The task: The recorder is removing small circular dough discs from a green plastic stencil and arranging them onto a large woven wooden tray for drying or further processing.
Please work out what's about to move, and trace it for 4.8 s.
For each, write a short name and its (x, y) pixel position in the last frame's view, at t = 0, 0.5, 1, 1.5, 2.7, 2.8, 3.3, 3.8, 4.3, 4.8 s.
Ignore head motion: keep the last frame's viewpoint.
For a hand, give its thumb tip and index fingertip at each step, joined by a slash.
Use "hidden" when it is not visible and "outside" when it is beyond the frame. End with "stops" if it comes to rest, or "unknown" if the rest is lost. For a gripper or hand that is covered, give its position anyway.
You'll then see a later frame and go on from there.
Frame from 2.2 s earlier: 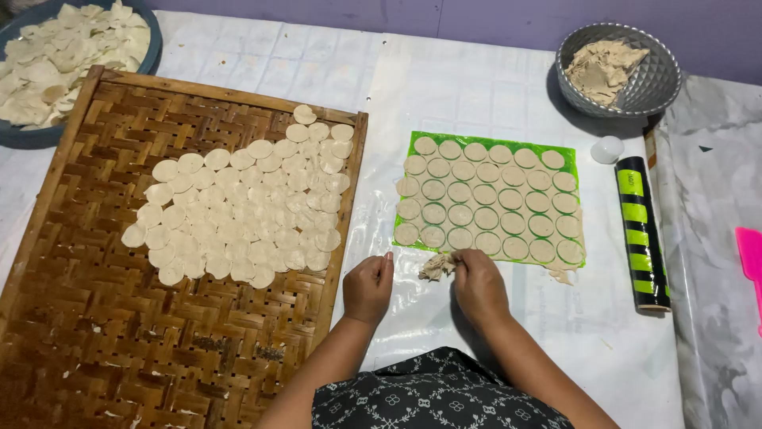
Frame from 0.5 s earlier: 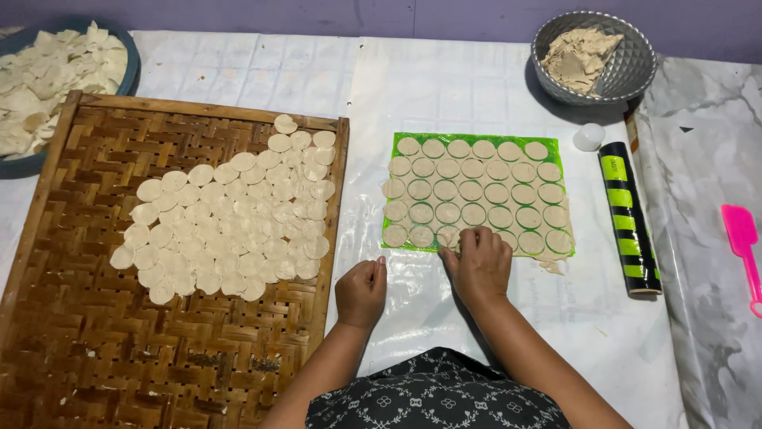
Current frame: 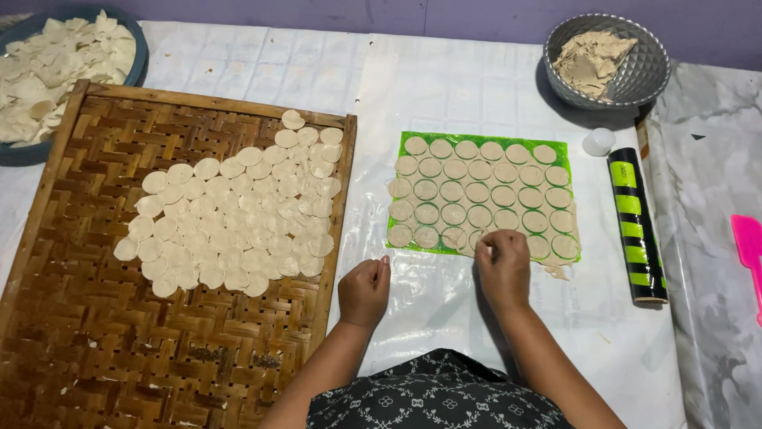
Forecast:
lump of dough scraps: (489, 251) (488, 244) (461, 239) (573, 261) (556, 263) (553, 263) (574, 264) (601, 247) (597, 223) (582, 232)
right hand: (480, 245)/(484, 244) (492, 250)/(495, 244) (464, 251)/(468, 242) (569, 263)/(582, 256) (538, 257)/(560, 257) (541, 263)/(559, 256) (558, 263)/(580, 256) (598, 253)/(608, 243) (594, 223)/(604, 218) (584, 229)/(589, 228)

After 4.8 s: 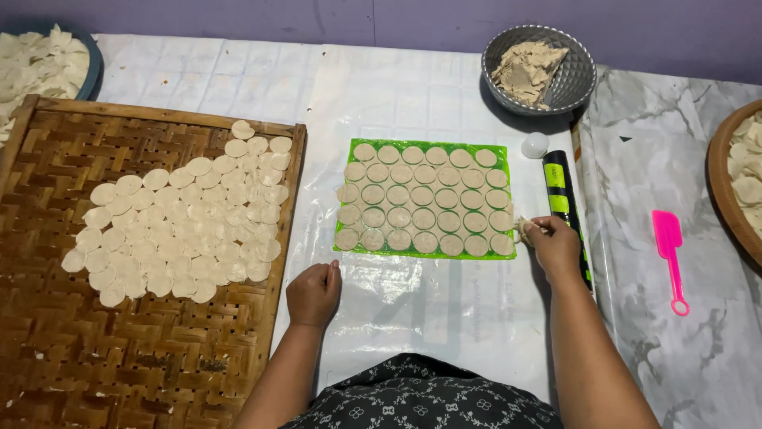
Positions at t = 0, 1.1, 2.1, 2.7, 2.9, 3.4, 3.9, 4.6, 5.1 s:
lump of dough scraps: (525, 228) (509, 187) (495, 246) (491, 245) (496, 226) (491, 233) (492, 231) (491, 205) (487, 206)
right hand: (527, 225)/(532, 224) (506, 189)/(515, 181) (493, 247)/(499, 240) (491, 245)/(494, 237) (499, 223)/(499, 223) (492, 237)/(498, 228) (492, 238)/(498, 228) (491, 206)/(499, 200) (493, 212)/(494, 202)

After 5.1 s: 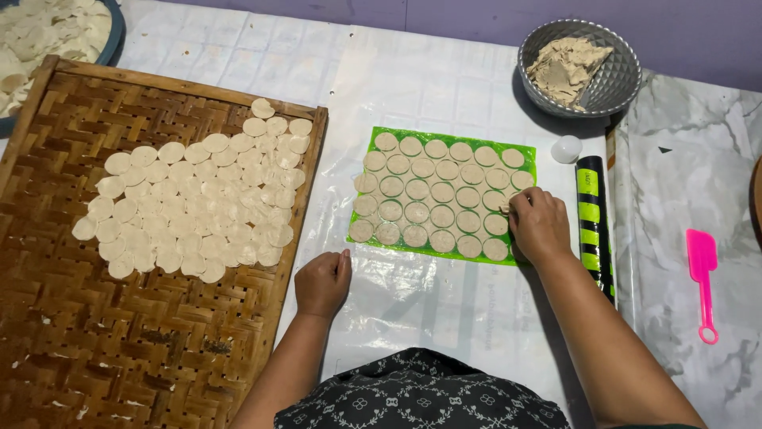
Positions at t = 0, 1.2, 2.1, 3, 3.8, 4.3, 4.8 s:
lump of dough scraps: (506, 209) (511, 182) (511, 164) (499, 164) (489, 162) (488, 161) (495, 209)
right hand: (511, 215)/(514, 205) (517, 188)/(520, 178) (519, 165)/(521, 159) (504, 164)/(508, 157) (495, 154)/(499, 160) (488, 169)/(501, 158) (500, 214)/(501, 206)

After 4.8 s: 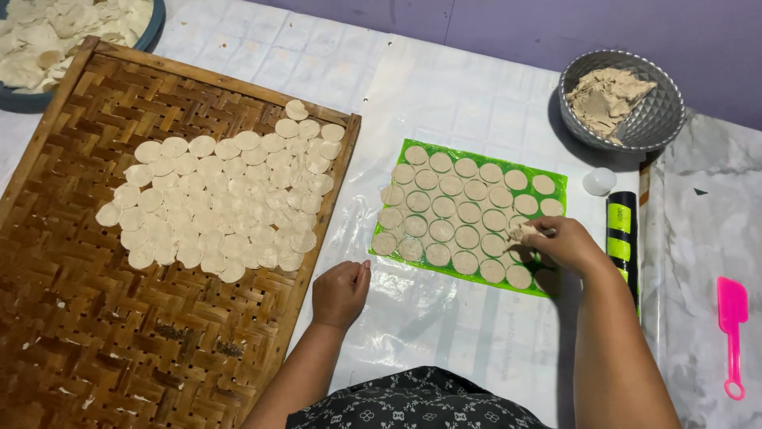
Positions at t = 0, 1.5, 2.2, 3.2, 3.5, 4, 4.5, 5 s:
lump of dough scraps: (520, 234) (506, 328) (513, 274) (572, 259) (582, 270) stops
pink spatula: (732, 327) (732, 327) (732, 327) (732, 327) (732, 327) (732, 327) (730, 327) (603, 265)
right hand: (525, 239)/(526, 231) (496, 329)/(502, 307) (505, 269)/(509, 259) (560, 256)/(567, 242) (532, 255)/(530, 258) (668, 286)/(666, 275) (730, 352)/(744, 346) (611, 285)/(613, 261)

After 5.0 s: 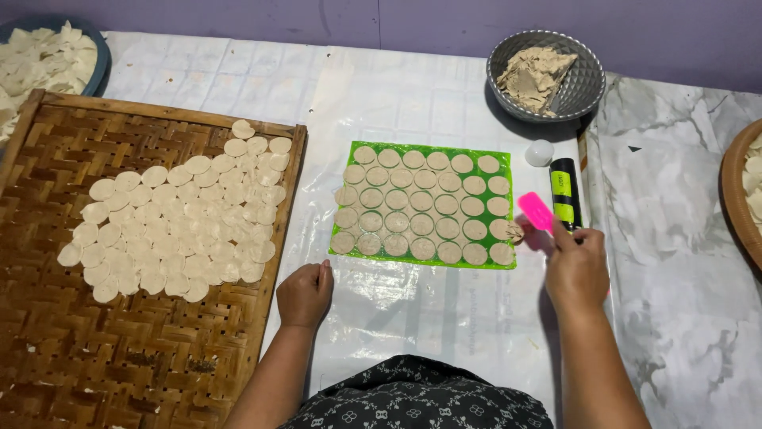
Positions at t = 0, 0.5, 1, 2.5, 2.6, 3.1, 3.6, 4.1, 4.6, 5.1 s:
pink spatula: (547, 225) (520, 216) (525, 218) (519, 285) (515, 292) (511, 287) (510, 283) (512, 276) (444, 271) (393, 286)
round dough disc: (501, 254) (501, 254) (501, 254) (501, 254) (501, 254) (501, 254) (501, 254) (492, 248) (419, 253) (369, 273)
left hand: (327, 263)/(321, 284) (326, 263)/(320, 284) (326, 264)/(319, 285) (328, 264)/(319, 286) (328, 263)/(320, 284) (326, 264)/(317, 285) (326, 266)/(317, 286) (324, 263)/(316, 286) (346, 245)/(373, 261) (365, 269)/(371, 269)
right hand: (557, 242)/(555, 221) (529, 224)/(528, 223) (525, 235)/(535, 215) (522, 297)/(528, 274) (516, 310)/(520, 289) (519, 305)/(512, 280) (519, 299)/(514, 274) (514, 291)/(514, 270) (458, 290)/(451, 264) (407, 311)/(393, 283)

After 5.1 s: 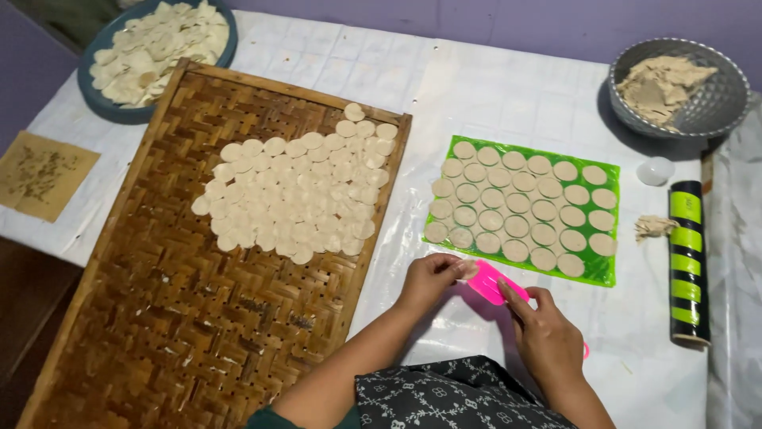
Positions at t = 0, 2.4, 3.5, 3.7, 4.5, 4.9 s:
pink spatula: (507, 290) (528, 304) (541, 295) (542, 289) (604, 271) (607, 260)
round dough disc: (601, 244) (601, 244) (601, 244) (601, 244) (601, 244) (592, 230)
left hand: (462, 264)/(466, 265) (254, 185)/(226, 150) (364, 267)/(395, 235) (364, 271)/(395, 237) (384, 265)/(387, 233) (390, 258)/(386, 226)
right hand: (507, 315)/(497, 284) (532, 309)/(533, 290) (544, 309)/(546, 288) (544, 303)/(548, 283) (606, 285)/(605, 270) (598, 277)/(606, 257)

